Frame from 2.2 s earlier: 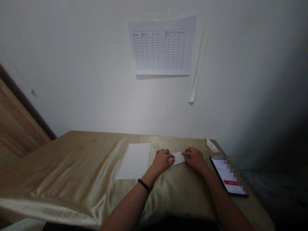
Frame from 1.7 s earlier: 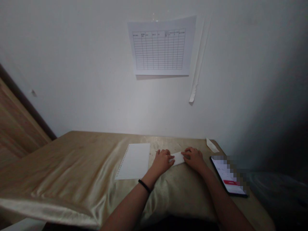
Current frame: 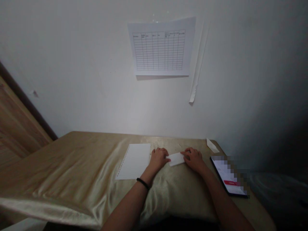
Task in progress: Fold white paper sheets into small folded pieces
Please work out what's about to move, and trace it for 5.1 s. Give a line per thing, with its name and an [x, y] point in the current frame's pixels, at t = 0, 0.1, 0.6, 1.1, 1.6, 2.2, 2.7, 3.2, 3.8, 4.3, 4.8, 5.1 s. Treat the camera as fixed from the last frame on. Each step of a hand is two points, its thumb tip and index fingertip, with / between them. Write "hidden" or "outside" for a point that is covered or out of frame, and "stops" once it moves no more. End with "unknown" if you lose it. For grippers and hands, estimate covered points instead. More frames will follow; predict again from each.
left hand: [170, 161]/[169, 157] [170, 161]/[168, 157] [169, 161]/[169, 157] [169, 160]/[169, 156] [169, 161]/[170, 156] [174, 165]/[171, 159] [173, 165]/[169, 157] [171, 164]/[169, 156] [172, 162]/[172, 157] [177, 164]/[176, 158] stops

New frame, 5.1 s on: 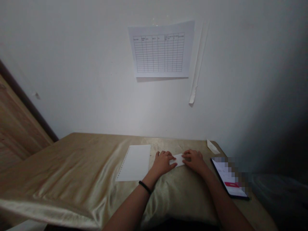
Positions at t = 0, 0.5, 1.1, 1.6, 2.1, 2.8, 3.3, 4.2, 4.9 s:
left hand: [177, 165]/[176, 160] [177, 164]/[176, 159] [176, 163]/[176, 158] [176, 163]/[176, 158] [177, 166]/[176, 158] [177, 168]/[176, 157] [177, 168]/[175, 157] [179, 167]/[176, 158] [176, 171]/[175, 157]

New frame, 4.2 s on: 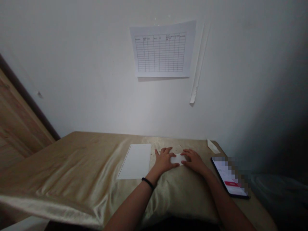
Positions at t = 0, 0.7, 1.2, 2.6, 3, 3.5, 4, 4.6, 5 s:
left hand: [179, 166]/[176, 157] [177, 170]/[176, 156] [175, 171]/[175, 155] [174, 164]/[176, 161] [176, 166]/[176, 159] [180, 171]/[179, 158] unknown
right hand: [183, 162]/[181, 155] [182, 164]/[181, 154] [183, 164]/[181, 154] [186, 157]/[185, 156] [184, 158]/[182, 153] [186, 161]/[187, 162] [186, 159]/[185, 159] [185, 154]/[184, 153] [185, 157]/[184, 156]

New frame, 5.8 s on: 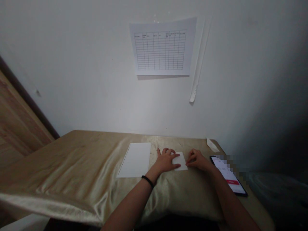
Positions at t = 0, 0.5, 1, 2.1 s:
right hand: [187, 166]/[187, 163] [189, 170]/[189, 167] [188, 165]/[188, 163] [184, 151]/[183, 150]

